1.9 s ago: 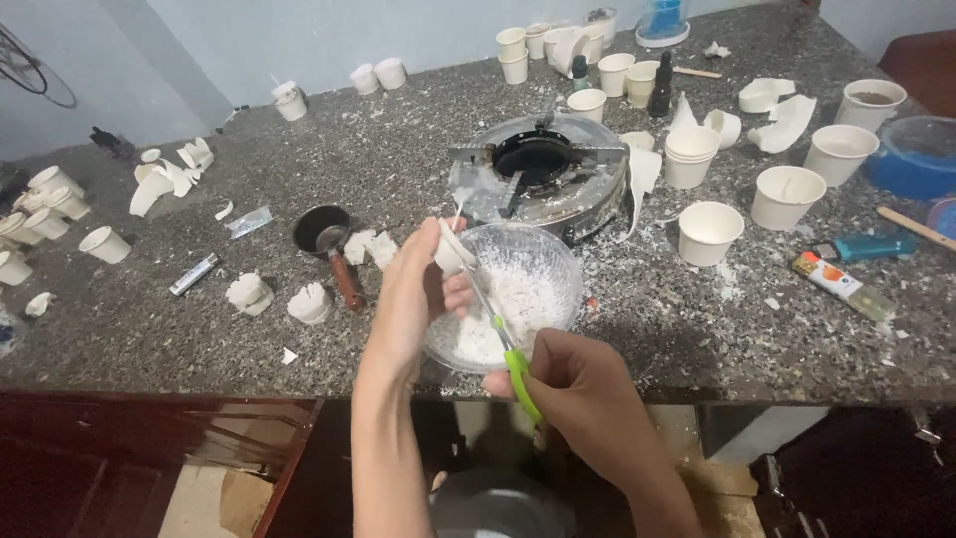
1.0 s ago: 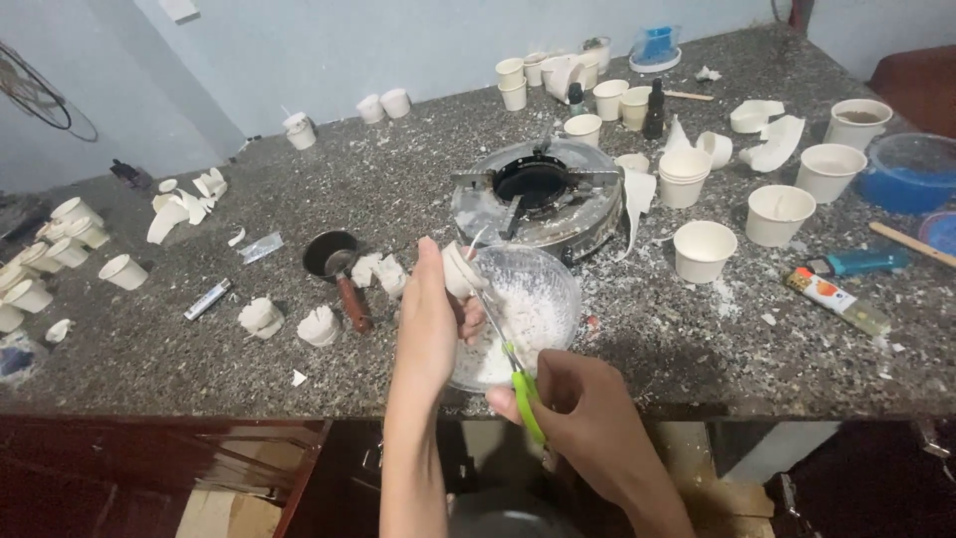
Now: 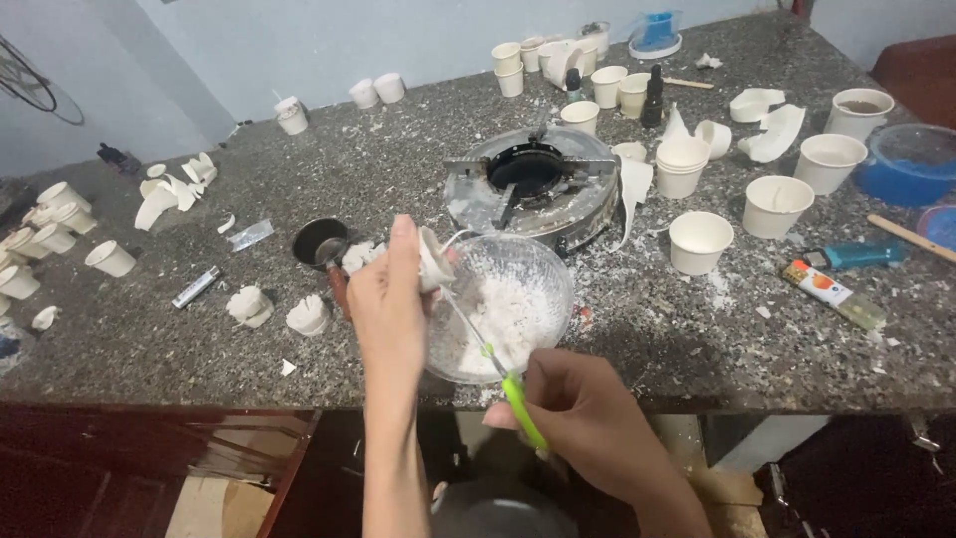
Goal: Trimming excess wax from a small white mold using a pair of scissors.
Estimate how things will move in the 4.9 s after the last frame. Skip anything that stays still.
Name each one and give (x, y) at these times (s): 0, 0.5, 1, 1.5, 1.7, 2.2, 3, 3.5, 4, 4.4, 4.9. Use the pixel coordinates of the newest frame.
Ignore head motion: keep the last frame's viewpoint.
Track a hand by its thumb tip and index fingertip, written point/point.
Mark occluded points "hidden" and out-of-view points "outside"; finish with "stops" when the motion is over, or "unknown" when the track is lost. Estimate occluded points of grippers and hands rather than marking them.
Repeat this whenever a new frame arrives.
green-handled scissors: (496, 363) (490, 359) (497, 350) (485, 355) (479, 358) (486, 361) (485, 362) (474, 368) (499, 358) (476, 372) (474, 363)
small white wax mold with wick: (432, 260) (436, 261) (459, 263) (426, 265) (420, 266) (437, 259) (436, 265) (411, 261) (469, 271) (414, 268) (424, 263)
left hand: (406, 226)/(448, 283) (415, 226)/(458, 236) (448, 232)/(473, 221) (406, 230)/(444, 236) (397, 228)/(443, 251) (412, 231)/(455, 225) (423, 243)/(456, 242) (386, 226)/(438, 244) (455, 236)/(495, 251) (387, 228)/(447, 266) (395, 236)/(453, 271)
right hand: (484, 417)/(546, 423) (467, 396)/(540, 412) (475, 378)/(534, 409) (472, 398)/(528, 421) (464, 406)/(540, 410) (461, 394)/(519, 424) (470, 407)/(530, 422) (454, 412)/(519, 421) (473, 391)/(530, 415) (481, 421)/(542, 421) (454, 412)/(530, 419)

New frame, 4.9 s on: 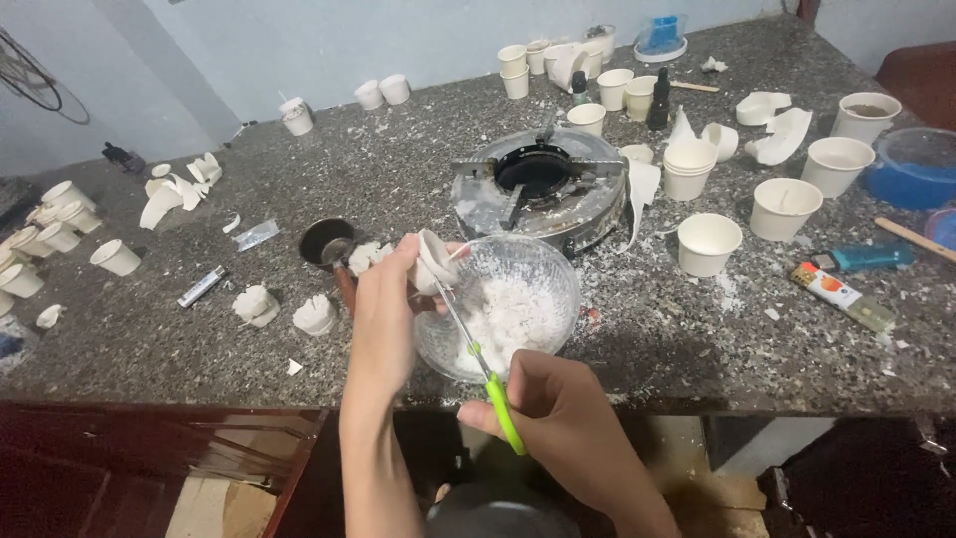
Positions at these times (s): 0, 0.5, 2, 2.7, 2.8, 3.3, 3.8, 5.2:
green-handled scissors: (482, 363) (504, 354) (486, 362) (524, 345) (526, 345) (507, 352) (493, 358) (485, 364)
small white wax mold with wick: (433, 263) (439, 255) (414, 253) (496, 261) (493, 258) (458, 254) (434, 256) (423, 266)
left hand: (405, 235)/(462, 271) (417, 231)/(447, 220) (375, 228)/(442, 224) (481, 240)/(515, 237) (479, 239)/(513, 236) (437, 238)/(475, 234) (413, 236)/(454, 228) (392, 239)/(452, 263)
right hand: (461, 413)/(539, 419) (476, 383)/(535, 418) (464, 408)/(535, 418) (502, 373)/(550, 406) (503, 373)/(555, 402) (484, 389)/(537, 415) (468, 406)/(550, 414) (469, 411)/(544, 418)

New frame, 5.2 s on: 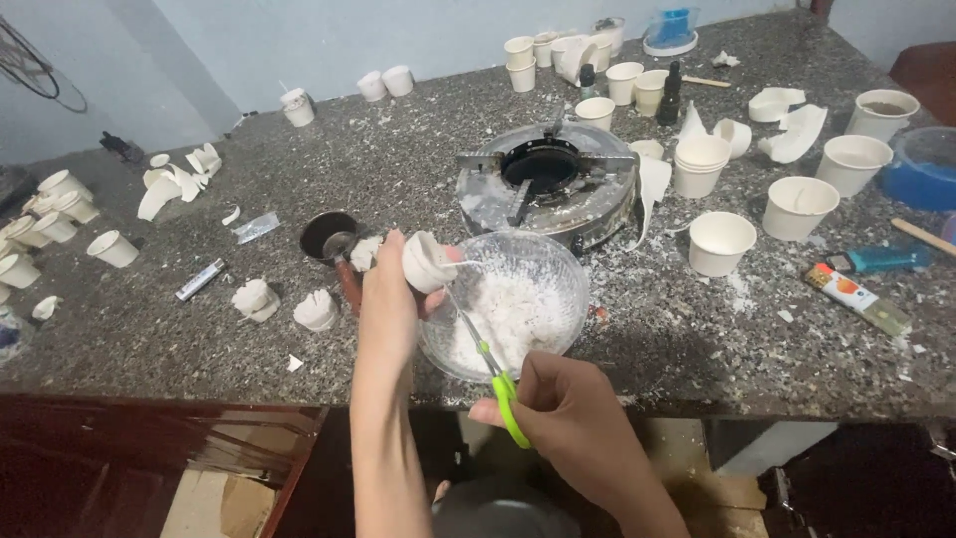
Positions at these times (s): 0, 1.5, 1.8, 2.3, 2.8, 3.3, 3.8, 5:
green-handled scissors: (490, 362) (503, 359) (498, 359) (492, 364) (512, 362) (515, 355) (520, 353) (533, 352)
small white wax mold with wick: (427, 262) (462, 270) (457, 277) (439, 267) (460, 265) (475, 258) (485, 257) (476, 253)
left hand: (396, 234)/(457, 258) (451, 231)/(489, 254) (455, 246)/(485, 256) (419, 231)/(467, 253) (435, 231)/(490, 245) (456, 224)/(507, 250) (471, 234)/(506, 241) (462, 234)/(481, 207)
right hand: (472, 409)/(549, 418) (475, 389)/(540, 424) (466, 404)/(543, 421) (467, 407)/(549, 431) (483, 390)/(556, 433) (488, 384)/(565, 413) (493, 377)/(568, 415) (507, 384)/(581, 422)

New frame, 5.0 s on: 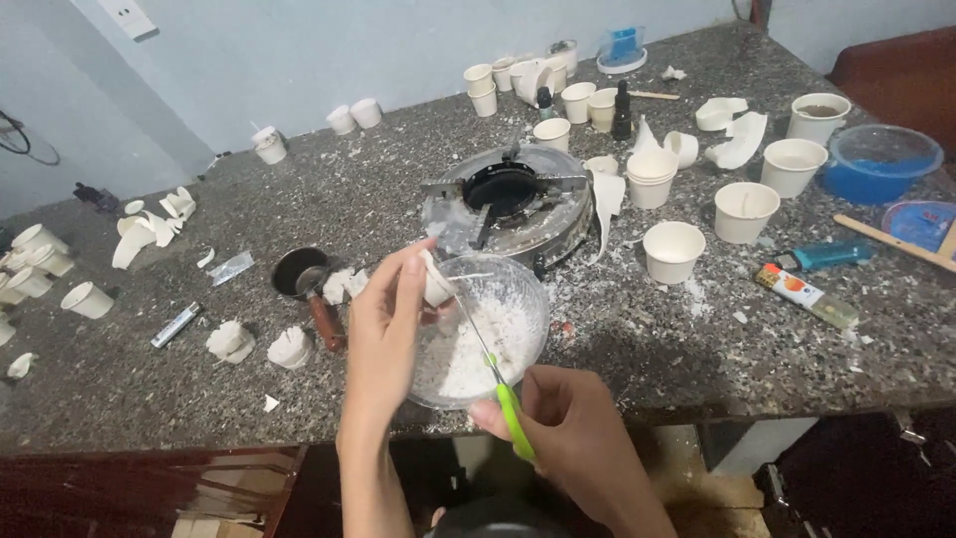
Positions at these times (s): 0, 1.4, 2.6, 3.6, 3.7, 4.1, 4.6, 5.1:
small white wax mold with wick: (433, 279) (404, 270) (412, 281) (437, 279) (430, 277) (440, 281) (427, 285) (429, 285)
left hand: (416, 263)/(437, 235) (423, 289)/(394, 227) (430, 312)/(406, 247) (449, 306)/(437, 250) (442, 298)/(424, 246) (453, 311)/(441, 250) (438, 315)/(428, 258) (440, 313)/(425, 256)

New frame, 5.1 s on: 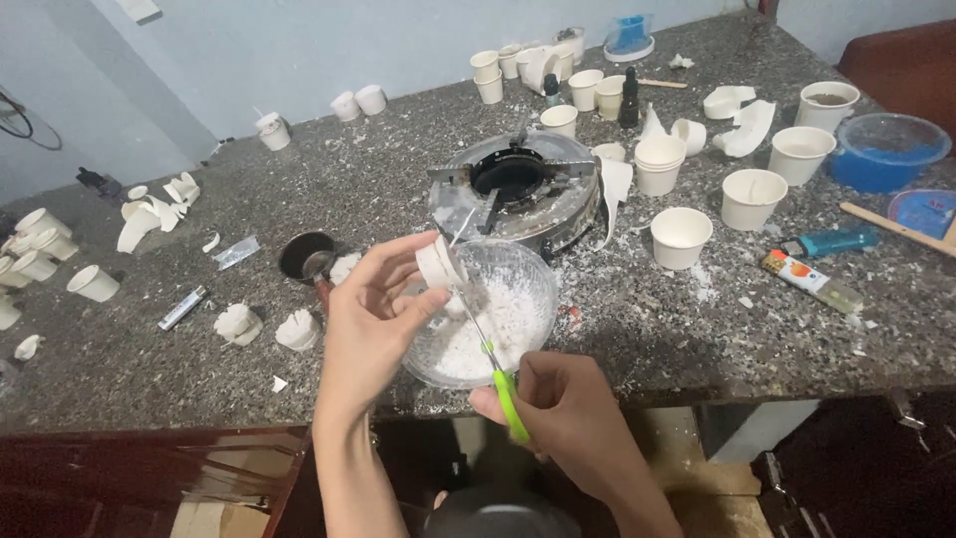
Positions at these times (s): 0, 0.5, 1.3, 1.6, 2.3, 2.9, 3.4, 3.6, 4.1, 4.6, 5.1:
green-handled scissors: (493, 360) (487, 358) (498, 354) (494, 350) (509, 346) (506, 346) (496, 348) stops
small white wax mold with wick: (438, 265) (411, 255) (452, 267) (442, 262) (449, 266) (466, 270) (446, 259) (428, 254) (449, 263) (455, 262) (445, 256)
left hand: (449, 293)/(434, 236) (423, 280)/(406, 231) (456, 299)/(447, 239) (450, 295)/(434, 234) (454, 296)/(445, 237) (463, 299)/(470, 254) (451, 285)/(435, 229) (438, 277)/(422, 223) (464, 296)/(448, 236) (464, 286)/(456, 234) (457, 275)/(443, 226)
right hand: (470, 395)/(542, 423) (467, 401)/(541, 420) (479, 378)/(541, 419) (477, 391)/(540, 414) (498, 370)/(560, 409) (494, 367)/(533, 409) (477, 384)/(537, 409) (471, 390)/(540, 411) (476, 380)/(542, 413) (473, 375)/(548, 405) (472, 388)/(537, 408)

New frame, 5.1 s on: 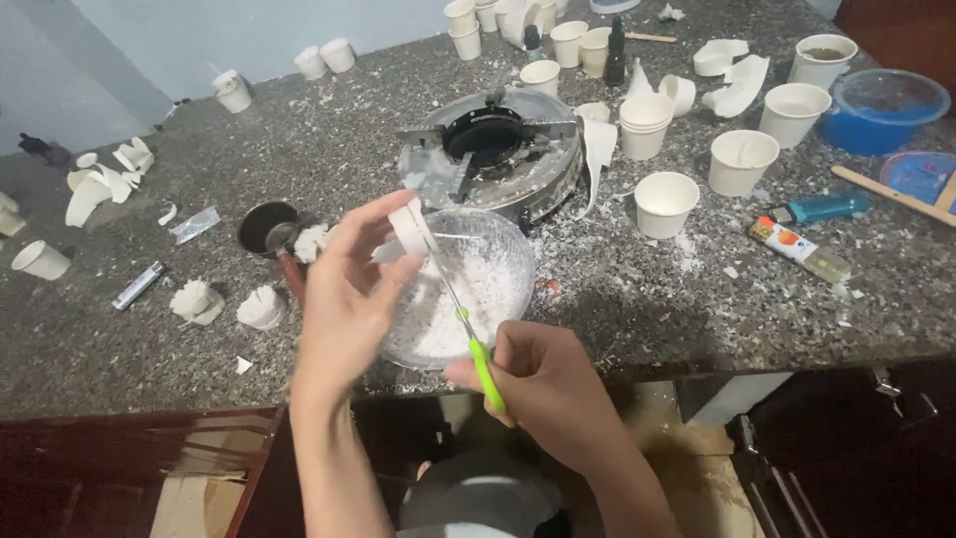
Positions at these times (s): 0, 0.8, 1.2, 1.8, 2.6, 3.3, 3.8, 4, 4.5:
small white wax mold with wick: (412, 229) (395, 210) (417, 221) (433, 231) (413, 224) (405, 230) (409, 229) (390, 217) (414, 231)
left hand: (426, 250)/(411, 195) (404, 231)/(385, 174) (433, 254)/(416, 183) (448, 268)/(434, 192) (422, 244)/(411, 191) (419, 257)/(403, 195) (423, 256)/(404, 203) (407, 248)/(385, 187) (430, 265)/(411, 196)

